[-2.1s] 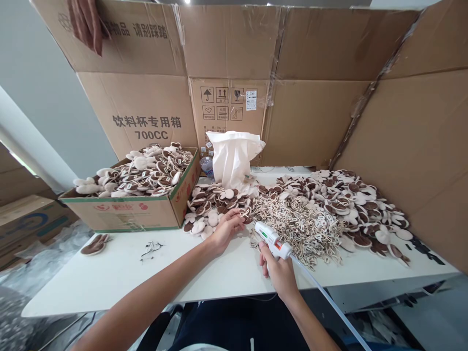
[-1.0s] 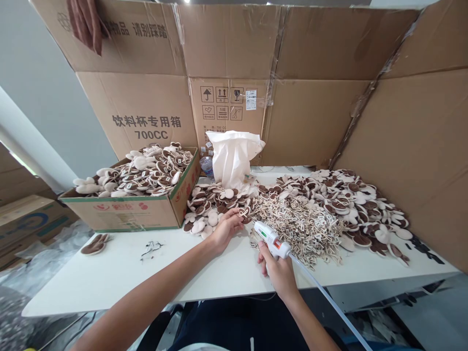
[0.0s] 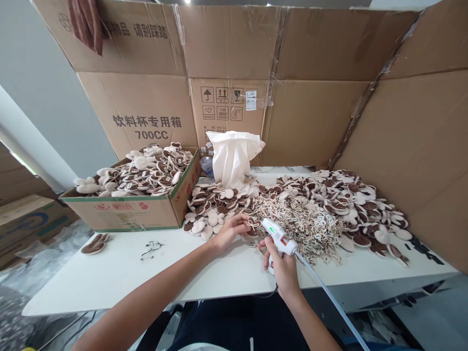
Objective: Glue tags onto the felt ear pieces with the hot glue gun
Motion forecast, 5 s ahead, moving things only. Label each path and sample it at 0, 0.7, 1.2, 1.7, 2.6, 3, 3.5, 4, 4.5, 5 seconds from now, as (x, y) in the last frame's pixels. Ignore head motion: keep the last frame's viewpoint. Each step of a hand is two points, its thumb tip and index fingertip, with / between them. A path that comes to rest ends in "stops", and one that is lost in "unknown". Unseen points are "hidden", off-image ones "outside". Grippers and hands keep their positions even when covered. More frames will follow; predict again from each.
white hot glue gun: (280, 239) (280, 239) (281, 239) (281, 239) (289, 236) (285, 237) (289, 236) (286, 237) (291, 237) (292, 237)
brown and cream felt ear piece: (252, 228) (255, 233) (256, 235) (256, 236) (252, 240) (247, 233) stops
left hand: (252, 228)/(252, 222) (255, 231)/(256, 230) (256, 230)/(256, 230) (257, 230)/(259, 232) (264, 259)/(266, 244) (261, 240)/(258, 232) (266, 248)/(267, 239) (263, 236)/(261, 237) (257, 225)/(255, 230) (265, 238)/(265, 240)
right hand: (267, 237)/(263, 245) (266, 238)/(264, 242) (266, 238)/(264, 242) (266, 238)/(264, 243) (275, 234)/(269, 241) (273, 233)/(267, 235) (273, 237)/(271, 241) (269, 238)/(266, 236) (277, 237)/(273, 241) (283, 239)/(281, 246)

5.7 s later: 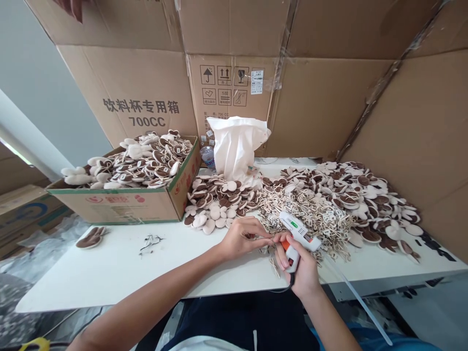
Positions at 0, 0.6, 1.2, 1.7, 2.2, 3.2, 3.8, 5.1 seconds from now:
left hand: (275, 244)/(275, 240) (267, 231)/(267, 234) (260, 219)/(256, 228) (258, 219)/(251, 231) (259, 223)/(249, 231) (263, 228)/(262, 231) (265, 227)/(266, 228) (258, 218)/(255, 225)
right hand: (288, 237)/(284, 244) (279, 237)/(273, 237) (290, 237)/(283, 241) (297, 238)/(295, 248) stops

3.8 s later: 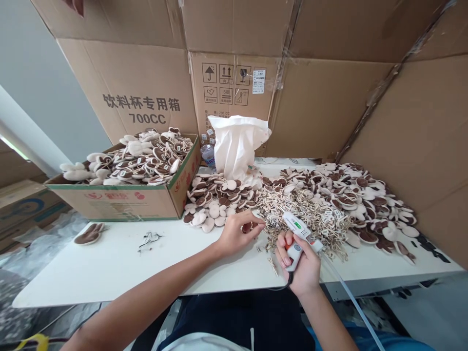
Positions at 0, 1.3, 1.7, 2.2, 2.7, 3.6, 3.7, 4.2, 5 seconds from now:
left hand: (264, 225)/(265, 227) (257, 217)/(254, 224) (257, 218)/(256, 224) (258, 219)/(257, 224) (260, 220)/(260, 223) (241, 222)/(243, 211) (247, 226)/(247, 212) (275, 245)/(269, 246) (271, 249)/(269, 250)
right hand: (294, 235)/(292, 246) (293, 236)/(291, 246) (293, 236)/(291, 246) (293, 235)/(291, 245) (287, 237)/(288, 246) (290, 235)/(287, 242) (291, 236)/(288, 243) (282, 243)/(285, 243) (282, 247)/(285, 244)

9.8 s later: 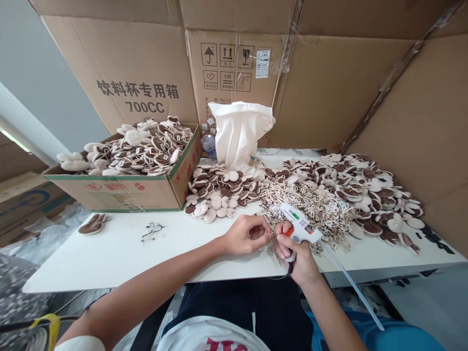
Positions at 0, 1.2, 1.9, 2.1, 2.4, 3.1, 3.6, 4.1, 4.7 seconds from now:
white hot glue gun: (300, 225) (294, 226) (294, 226) (294, 226) (294, 226) (294, 226) (294, 226) (291, 225) (290, 225)
left hand: (273, 237)/(269, 238) (276, 247)/(268, 244) (277, 247)/(271, 244) (277, 246)/(270, 245) (276, 246)/(270, 245) (277, 247)/(270, 246) (276, 245)/(270, 243) (276, 243)/(264, 239) (272, 234)/(261, 241)
right hand: (279, 236)/(286, 234) (276, 239)/(285, 242) (277, 239)/(287, 241) (277, 239)/(286, 241) (276, 239)/(286, 242) (276, 239)/(287, 242) (280, 238)/(287, 240) (288, 228)/(284, 240) (287, 226)/(283, 238)

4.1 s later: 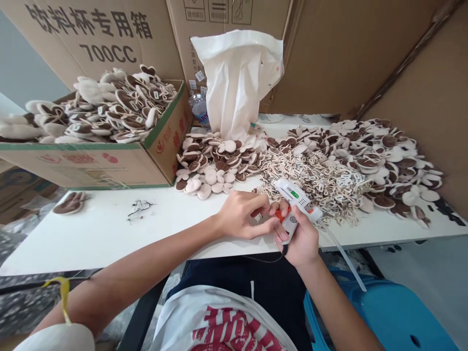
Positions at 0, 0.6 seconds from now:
left hand: (277, 222)/(263, 218) (273, 212)/(259, 220)

